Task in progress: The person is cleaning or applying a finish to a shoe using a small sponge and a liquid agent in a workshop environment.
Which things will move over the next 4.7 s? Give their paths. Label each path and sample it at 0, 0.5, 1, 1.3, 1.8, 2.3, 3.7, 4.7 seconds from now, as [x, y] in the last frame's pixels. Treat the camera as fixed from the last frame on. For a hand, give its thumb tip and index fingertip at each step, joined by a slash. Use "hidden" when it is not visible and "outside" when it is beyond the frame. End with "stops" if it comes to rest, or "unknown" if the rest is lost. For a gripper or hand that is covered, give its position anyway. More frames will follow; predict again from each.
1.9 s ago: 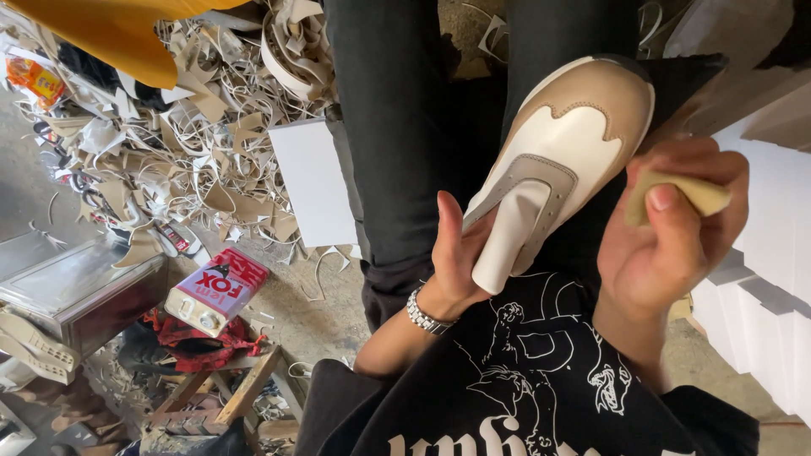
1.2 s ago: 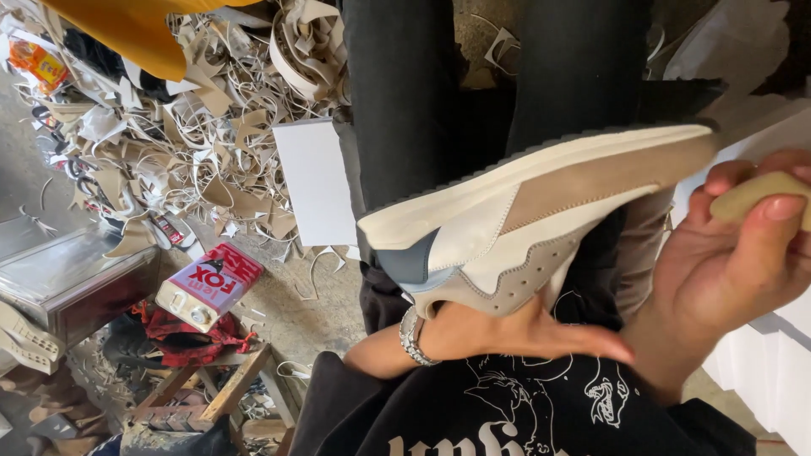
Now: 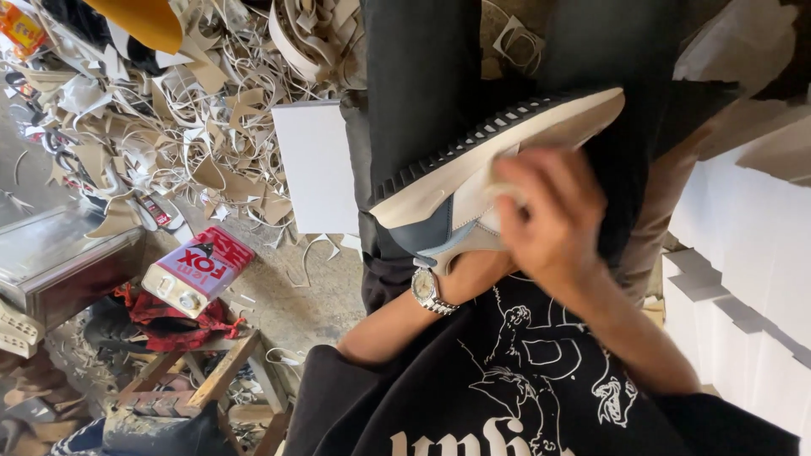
white, tan and navy sneaker: [479, 187] [482, 187] [487, 198] [489, 197] [504, 198] [515, 204] [511, 188] [504, 187]
small folded tan sponge: [507, 193] [498, 202] [563, 113] [496, 178] [565, 186] [503, 130] [529, 152] [538, 176]
left hand: [592, 258]/[560, 141] [516, 250]/[511, 218] [538, 255]/[544, 190] [510, 227]/[517, 208] [467, 219]/[495, 209] [475, 221]/[519, 213] [495, 204]/[528, 192] [495, 198]/[518, 201]
right hand: [525, 170]/[516, 159] [507, 199]/[490, 187] [553, 109]/[564, 95] [519, 168]/[498, 162] [564, 180]/[558, 169] [522, 109]/[494, 109] [546, 148]/[523, 135] [528, 162]/[532, 152]

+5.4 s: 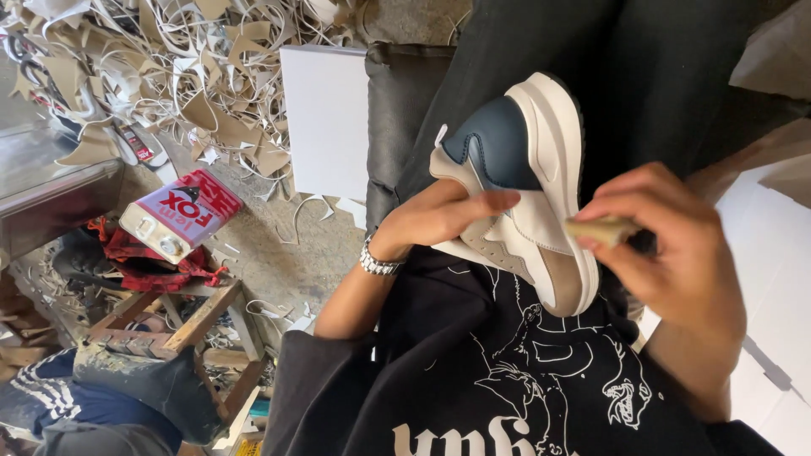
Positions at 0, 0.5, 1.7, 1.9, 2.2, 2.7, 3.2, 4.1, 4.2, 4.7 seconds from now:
white, tan and navy sneaker: [526, 193] [524, 181] [541, 173] [549, 190] [551, 187] [551, 183] [564, 193] [551, 178] [553, 176] [554, 188]
small folded tan sponge: [601, 231] [519, 225] [561, 218] [639, 242] [590, 246] [588, 257] [642, 214] [587, 178] [591, 182] [675, 203]
left hand: [513, 204]/[475, 202] [495, 140]/[511, 141] [538, 235]/[504, 244] [532, 226]/[499, 243] [545, 248]/[509, 272] [548, 228]/[509, 247] [543, 202]/[504, 219] [555, 194]/[485, 205] [556, 193]/[487, 209] [517, 193]/[467, 206]
right hand: [591, 221]/[586, 206] [536, 215]/[519, 219] [555, 205]/[560, 198] [606, 241]/[616, 229] [566, 233]/[582, 226] [574, 245]/[580, 238] [616, 214]/[624, 198] [608, 152]/[580, 148] [622, 167]/[585, 157] [644, 196]/[661, 189]

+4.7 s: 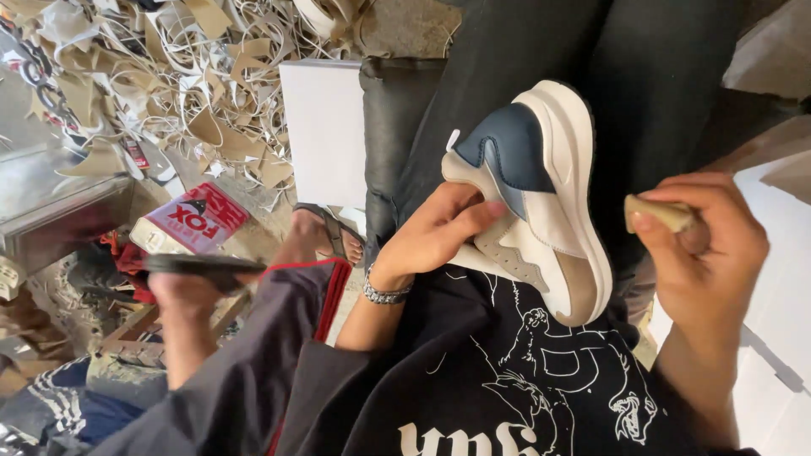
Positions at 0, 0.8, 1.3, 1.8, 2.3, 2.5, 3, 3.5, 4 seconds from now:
white, tan and navy sneaker: [539, 203] [530, 199] [549, 220] [543, 207] [534, 195] [531, 183] [539, 214] stops
small folded tan sponge: [658, 214] [571, 257] [646, 211] [611, 233] [523, 266] [507, 234] [549, 159] [526, 131] [579, 123]
left hand: [503, 209]/[457, 222] [518, 231]/[489, 267] [524, 234]/[493, 270] [505, 198]/[487, 232] [485, 186]/[472, 227] [486, 185]/[476, 224] [518, 194]/[477, 223] [502, 189]/[475, 212] [506, 212]/[490, 227]
right hand: [627, 208]/[643, 200] [544, 234]/[558, 237] [615, 203]/[628, 209] [577, 226]/[594, 220] [536, 257]/[522, 260] [530, 215]/[512, 216] [533, 157]/[534, 154] [533, 124]/[517, 128] [548, 111]/[560, 111]

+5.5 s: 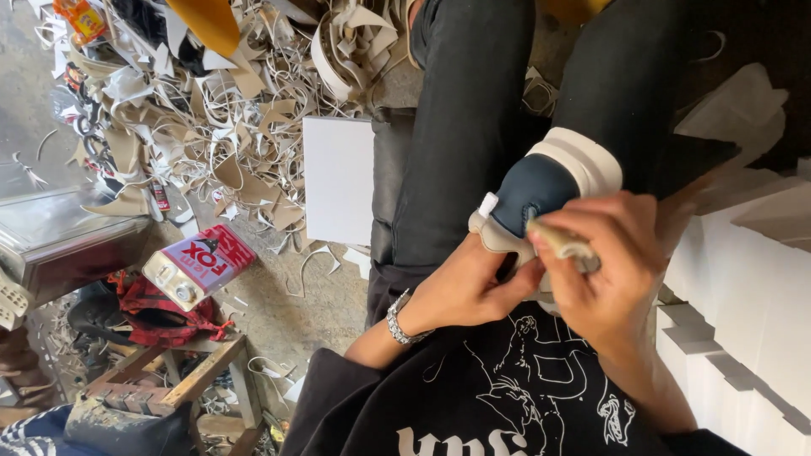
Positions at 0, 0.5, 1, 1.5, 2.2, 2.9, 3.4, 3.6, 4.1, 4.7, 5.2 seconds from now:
white, tan and navy sneaker: [545, 203] [541, 184] [523, 193] [514, 194] [553, 191] [564, 213] [566, 193] [558, 182] [557, 192] [581, 205] [594, 203]
small folded tan sponge: [564, 243] [528, 239] [515, 261] [533, 283] [530, 262] [631, 255] [745, 229] [558, 267] [638, 175] [591, 269] [569, 337]
left hand: [536, 267]/[524, 271] [515, 281]/[538, 228] [501, 245]/[507, 169] [489, 227]/[512, 176] [546, 274]/[538, 287] [556, 285]/[552, 282] [571, 280]/[550, 269] [555, 256]/[554, 241] [566, 260]/[551, 252] [581, 304]/[571, 273] [548, 306]/[539, 302]
right hand: [531, 227]/[543, 224] [507, 228]/[514, 221] [522, 240]/[510, 249] [516, 271]/[515, 266] [536, 235]/[516, 243] [608, 252]/[606, 229] [711, 221]/[711, 195] [552, 239]/[568, 225] [607, 165]/[613, 157] [578, 245]/[586, 235] [558, 308]/[551, 300]

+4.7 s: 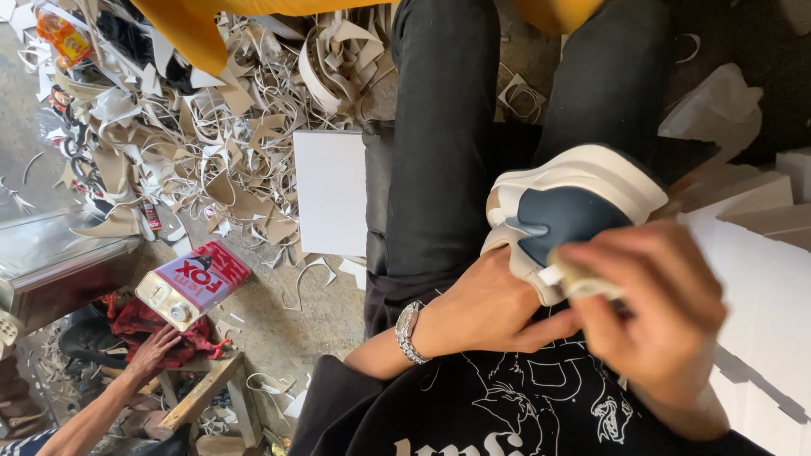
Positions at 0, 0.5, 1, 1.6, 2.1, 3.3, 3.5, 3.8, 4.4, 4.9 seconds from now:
white, tan and navy sneaker: [570, 215] [583, 216] [590, 238] [600, 235] [603, 238] [606, 233] [604, 233] [604, 229] [602, 230] [597, 231]
small folded tan sponge: [583, 279] [565, 346] [600, 380] [630, 296] [636, 295] [628, 293] [649, 267] [631, 269] [671, 277] [625, 279]
left hand: [575, 311]/[563, 282] [544, 317]/[534, 313] [549, 262]/[521, 311] [582, 289]/[603, 306] [601, 290]/[624, 307] [593, 288]/[600, 307] [597, 287]/[605, 298] [588, 275]/[601, 287] [583, 273]/[588, 290] [580, 282]/[597, 289]
right hand: [569, 256]/[577, 246] [553, 317]/[546, 310] [568, 351]/[580, 342] [611, 270]/[621, 274] [628, 267]/[631, 275] [615, 272]/[617, 270] [633, 241]/[633, 243] [619, 248]/[620, 252] [630, 251]/[640, 257] [609, 250]/[617, 254]

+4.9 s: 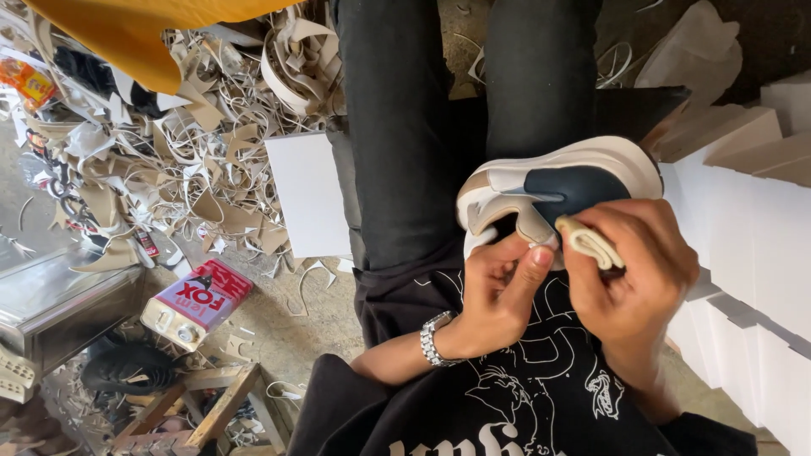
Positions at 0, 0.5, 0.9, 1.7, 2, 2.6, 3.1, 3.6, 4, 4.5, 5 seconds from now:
white, tan and navy sneaker: [555, 196] [551, 195] [560, 148] [529, 148] [524, 147] [526, 144] [524, 145] [522, 136] [527, 142] [524, 135] [525, 130]
small folded tan sponge: [588, 242] [593, 263] [772, 219] [574, 212] [570, 194] [552, 213] [548, 210] [551, 201] [575, 183] [569, 179] [576, 167]
left hand: [542, 251]/[563, 257] [543, 247]/[557, 267] [537, 238]/[526, 264] [542, 211]/[551, 205] [539, 211]/[550, 209] [529, 207]/[545, 213] [522, 206]/[535, 218] [522, 205]/[535, 222] [521, 216]/[548, 216] [502, 222]/[549, 209] [503, 226]/[548, 205]
right hand: [569, 215]/[577, 218] [572, 236]/[581, 237] [750, 221]/[755, 192] [557, 203]/[567, 206] [550, 170]/[564, 179] [537, 185]/[550, 189] [545, 183]/[548, 180] [557, 179]/[557, 171] [561, 179]/[560, 171] [553, 168]/[556, 167] [554, 163]/[560, 159]

